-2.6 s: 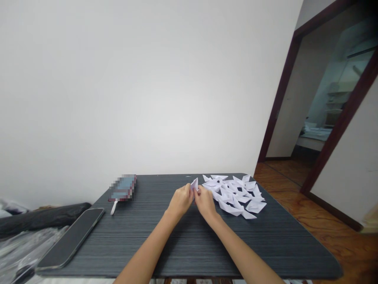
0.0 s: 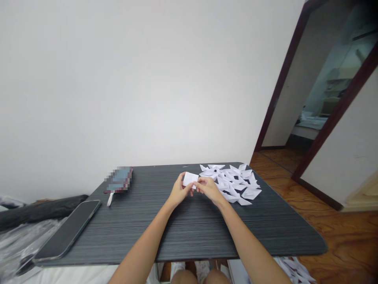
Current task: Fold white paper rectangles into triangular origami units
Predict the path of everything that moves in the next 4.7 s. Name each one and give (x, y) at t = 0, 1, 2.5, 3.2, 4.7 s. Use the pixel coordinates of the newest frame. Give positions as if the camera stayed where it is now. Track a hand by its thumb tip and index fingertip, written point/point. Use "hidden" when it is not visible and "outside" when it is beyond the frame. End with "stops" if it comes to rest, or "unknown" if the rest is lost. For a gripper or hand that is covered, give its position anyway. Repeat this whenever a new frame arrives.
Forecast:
folded white paper: (190, 180) (192, 184) (191, 185) (192, 176) (192, 201)
left hand: (195, 183)/(190, 174) (183, 183)/(192, 181) (196, 191)/(193, 176) (189, 182)/(187, 174) (191, 206)/(193, 204)
right hand: (193, 183)/(195, 187) (195, 179)/(194, 180) (192, 182)/(193, 183) (196, 176)/(198, 179) (193, 202)/(189, 199)

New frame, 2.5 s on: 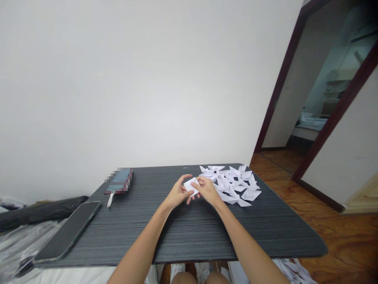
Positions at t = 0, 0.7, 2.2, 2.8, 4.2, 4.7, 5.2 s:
folded white paper: (191, 186) (192, 177) (192, 202) stops
left hand: (196, 192)/(192, 177) (189, 183)/(187, 175) (191, 207)/(193, 205) (188, 204)/(190, 205) (183, 198)/(182, 202) (182, 195)/(183, 196) (183, 196)/(186, 196)
right hand: (192, 183)/(193, 185) (196, 177)/(197, 180) (193, 203)/(189, 200) (196, 204)/(193, 206) (196, 200)/(195, 195) (195, 200)/(197, 191) (199, 200)/(197, 198)

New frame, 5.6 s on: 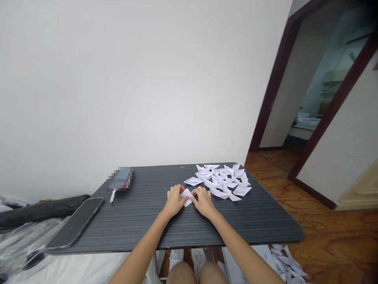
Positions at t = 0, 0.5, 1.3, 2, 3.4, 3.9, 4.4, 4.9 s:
folded white paper: (187, 197) (185, 201) (184, 199) (184, 200) (190, 176) (191, 181) (190, 178) (191, 181)
left hand: (187, 196)/(185, 192) (182, 204)/(184, 208) (179, 200)/(180, 197) (177, 205)/(185, 204) (189, 173)/(192, 171) (190, 179)/(194, 177) (188, 179)/(190, 177) (192, 182)/(191, 179)
right hand: (191, 196)/(191, 195) (192, 203)/(189, 206) (187, 199)/(186, 199) (186, 197)/(188, 194) (190, 174)/(187, 174) (190, 177)/(186, 176) (194, 178)/(190, 177) (193, 178)/(191, 178)

